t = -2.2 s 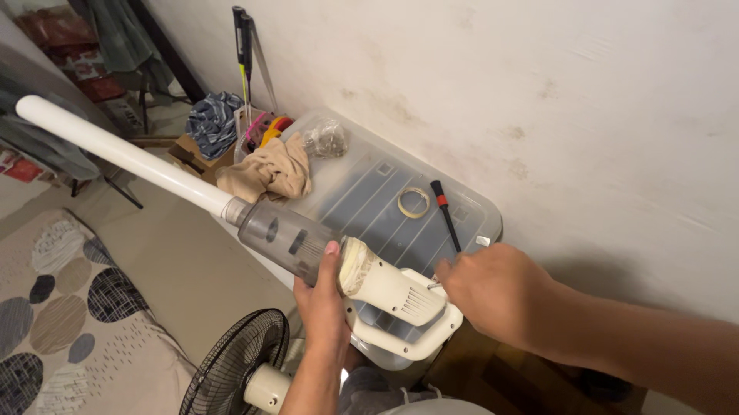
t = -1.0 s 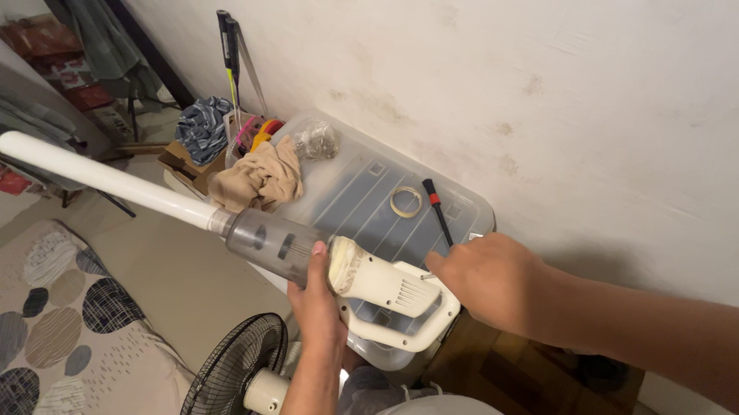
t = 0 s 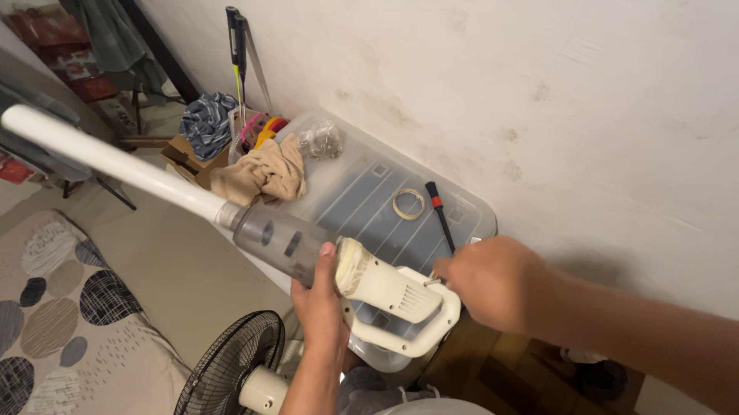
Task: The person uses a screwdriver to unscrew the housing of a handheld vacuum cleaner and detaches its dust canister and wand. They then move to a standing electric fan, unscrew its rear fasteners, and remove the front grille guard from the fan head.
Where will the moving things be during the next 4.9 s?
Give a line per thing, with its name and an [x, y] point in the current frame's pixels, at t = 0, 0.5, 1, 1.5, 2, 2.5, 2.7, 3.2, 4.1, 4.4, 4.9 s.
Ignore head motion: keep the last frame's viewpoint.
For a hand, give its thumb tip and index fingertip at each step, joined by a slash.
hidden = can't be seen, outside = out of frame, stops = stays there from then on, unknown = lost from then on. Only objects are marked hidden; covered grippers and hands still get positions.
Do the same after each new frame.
white handheld vacuum cleaner with wand: [282, 240] [278, 242] [270, 229] [258, 232] [250, 248] [244, 262] [240, 266] [229, 282] [217, 275] [214, 259] [220, 244]
black-handled screwdriver: [440, 280] [439, 277] [433, 274] [417, 270] [417, 269] [412, 266] [409, 265] [404, 265] [404, 259] [407, 256] [408, 251]
left hand: [327, 249]/[322, 242] [323, 248]/[319, 242] [330, 242]/[301, 228] [325, 248]/[289, 227] [326, 256]/[279, 223] [323, 266]/[271, 221] [321, 269]/[274, 219] [319, 286]/[246, 224] [311, 276]/[243, 220] [295, 263]/[242, 221] [287, 249]/[248, 230]
right hand: [476, 293]/[448, 280] [481, 289]/[454, 270] [429, 281]/[438, 274] [419, 278]/[430, 285] [419, 277]/[425, 288] [415, 273]/[414, 280] [414, 273]/[411, 281] [409, 270]/[404, 279] [404, 269]/[403, 269] [408, 270]/[417, 262] [415, 270]/[421, 251]

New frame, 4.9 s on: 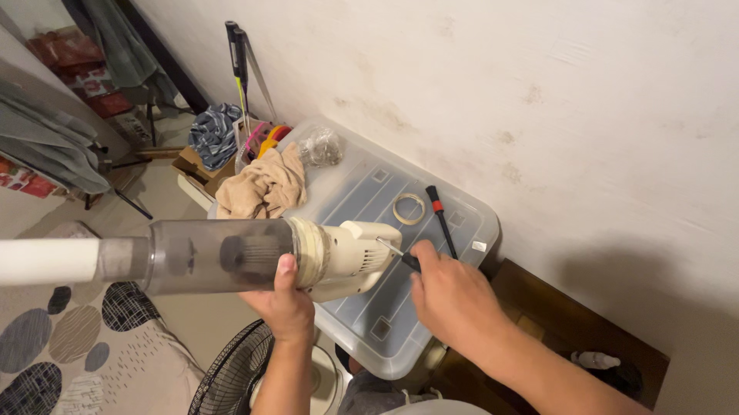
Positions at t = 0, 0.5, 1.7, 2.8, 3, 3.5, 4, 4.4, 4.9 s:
white handheld vacuum cleaner with wand: [222, 256] [237, 237] [262, 223] [274, 231] [270, 237] [276, 237] [270, 246] [265, 239] [261, 237]
black-handled screwdriver: [408, 258] [415, 250] [419, 245] [425, 254] [427, 252] [422, 253] [471, 206] [479, 225] [473, 217]
left hand: [287, 259]/[249, 241] [297, 242]/[277, 231] [304, 227]/[300, 220] [312, 232]/[311, 229] [308, 234]/[308, 229] [310, 234]/[314, 231] [302, 243]/[306, 240] [296, 239]/[308, 237] [291, 239]/[300, 238]
right hand: [415, 277]/[421, 258] [425, 275]/[435, 262] [443, 256]/[421, 229] [428, 254]/[451, 258] [456, 255]/[442, 240] [428, 253]/[455, 254] [472, 210]/[473, 211] [466, 227]/[479, 237] [463, 217]/[466, 215]

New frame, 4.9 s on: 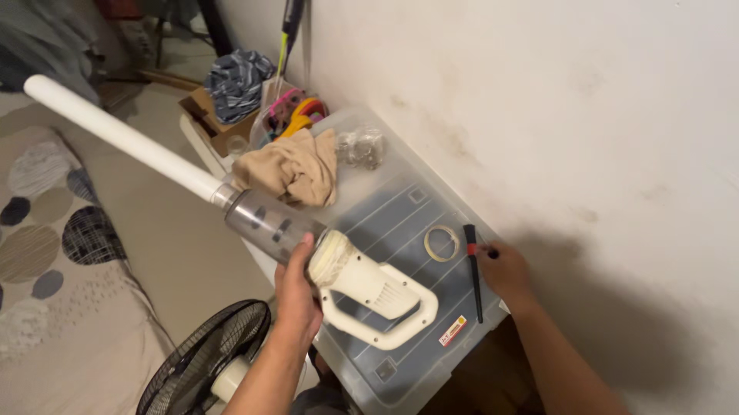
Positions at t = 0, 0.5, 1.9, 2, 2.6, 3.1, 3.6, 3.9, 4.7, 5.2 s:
white handheld vacuum cleaner with wand: [273, 226] [279, 228] [302, 222] [307, 224] [314, 224] [309, 223] [311, 222] [306, 222] [319, 221] [309, 214]
black-handled screwdriver: [488, 251] [462, 219] [420, 276] [422, 279] [421, 290] [471, 285] [448, 305] [459, 309] [430, 292] [428, 282]
left hand: [307, 238]/[313, 235] [308, 242]/[317, 241] [341, 227]/[341, 225] [344, 227]/[345, 226] [351, 225]/[353, 225] [344, 229]/[350, 224] [351, 231]/[349, 225] [344, 230]/[347, 222] [364, 228]/[353, 220] [359, 222]/[338, 214]
right hand: [479, 248]/[481, 247] [461, 218]/[453, 214] [412, 288]/[413, 288] [407, 284]/[407, 281] [418, 297]/[413, 285] [474, 301]/[469, 269] [459, 333]/[457, 322] [472, 328]/[463, 310] [449, 321]/[448, 298] [444, 294]/[442, 288]

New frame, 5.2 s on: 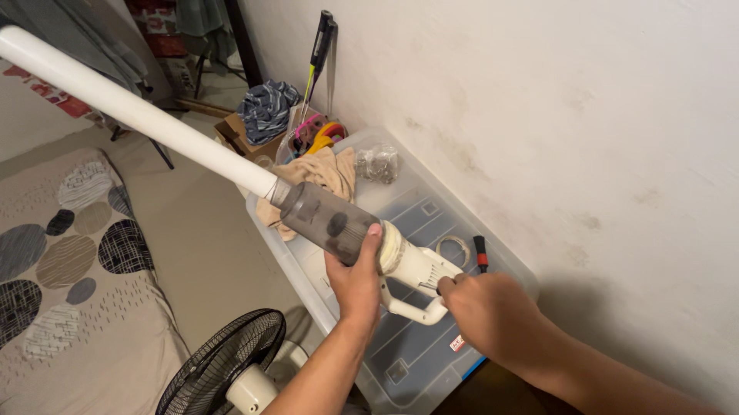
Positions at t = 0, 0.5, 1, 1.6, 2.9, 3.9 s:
white handheld vacuum cleaner with wand: [328, 221] [323, 220] [326, 224] [322, 210] [332, 195] [352, 190]
black-handled screwdriver: [438, 290] [442, 287] [445, 292] [441, 283] [438, 275] [450, 294]
left hand: [374, 229]/[354, 223] [370, 228]/[350, 220] [376, 232]/[352, 224] [371, 219]/[348, 212] [377, 207]/[360, 202] [381, 204]/[380, 198]
right hand: [454, 302]/[451, 296] [466, 304]/[459, 282] [447, 296]/[472, 299] [442, 293]/[456, 283] [437, 284]/[449, 278] [456, 315]/[459, 303]

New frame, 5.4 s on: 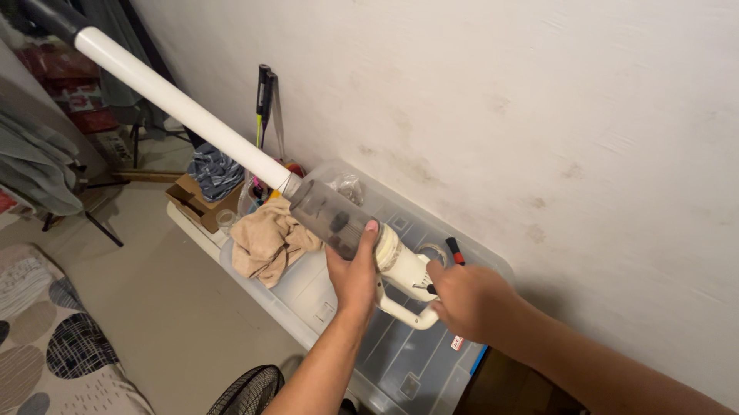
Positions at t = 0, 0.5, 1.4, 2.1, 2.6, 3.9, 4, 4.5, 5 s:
left hand: [370, 225]/[351, 221] [369, 225]/[348, 221] [368, 224]/[348, 220] [370, 226]/[350, 221] [368, 227]/[347, 222] [381, 232]/[358, 226] [376, 231]/[353, 227] [386, 235]/[359, 227] [389, 236]/[361, 229]
right hand: [437, 305]/[441, 283] [429, 296]/[442, 288] [433, 301]/[442, 291] [425, 291]/[445, 297] [436, 301]/[441, 286] [426, 300]/[439, 296] [436, 310]/[441, 295] [429, 302]/[439, 304] [431, 310]/[442, 305]

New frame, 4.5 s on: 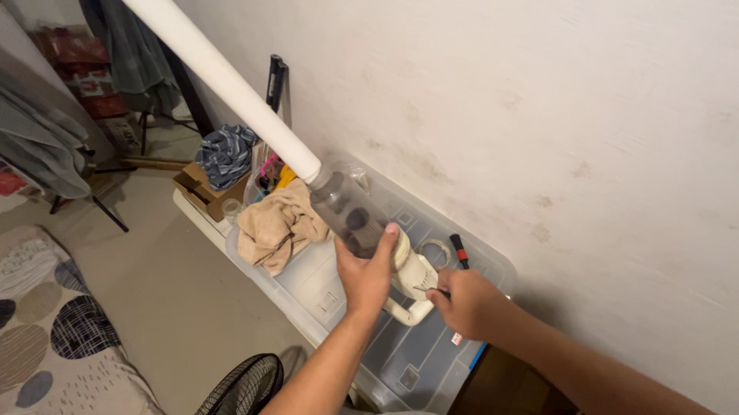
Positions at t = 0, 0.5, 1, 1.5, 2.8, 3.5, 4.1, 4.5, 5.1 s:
white handheld vacuum cleaner with wand: [350, 213] [353, 213] [353, 215] [348, 216] [332, 217] [340, 219] [325, 223] [285, 218] [294, 218]
black-handled screwdriver: [434, 292] [432, 295] [432, 294] [420, 288] [410, 288] [413, 290] [418, 292] [460, 295] [450, 302]
left hand: [390, 228]/[364, 220] [394, 230]/[366, 221] [393, 230]/[367, 222] [390, 228]/[363, 222] [372, 224]/[356, 224] [378, 227]/[363, 229] [365, 233]/[350, 229] [312, 226]/[324, 225] [325, 232]/[326, 224]
right hand: [430, 297]/[440, 300] [432, 306]/[443, 301] [432, 304]/[442, 309] [441, 310]/[433, 300] [433, 307]/[428, 299] [416, 294]/[431, 304] [425, 301]/[436, 313] [461, 305]/[461, 292] [453, 316]/[445, 300]

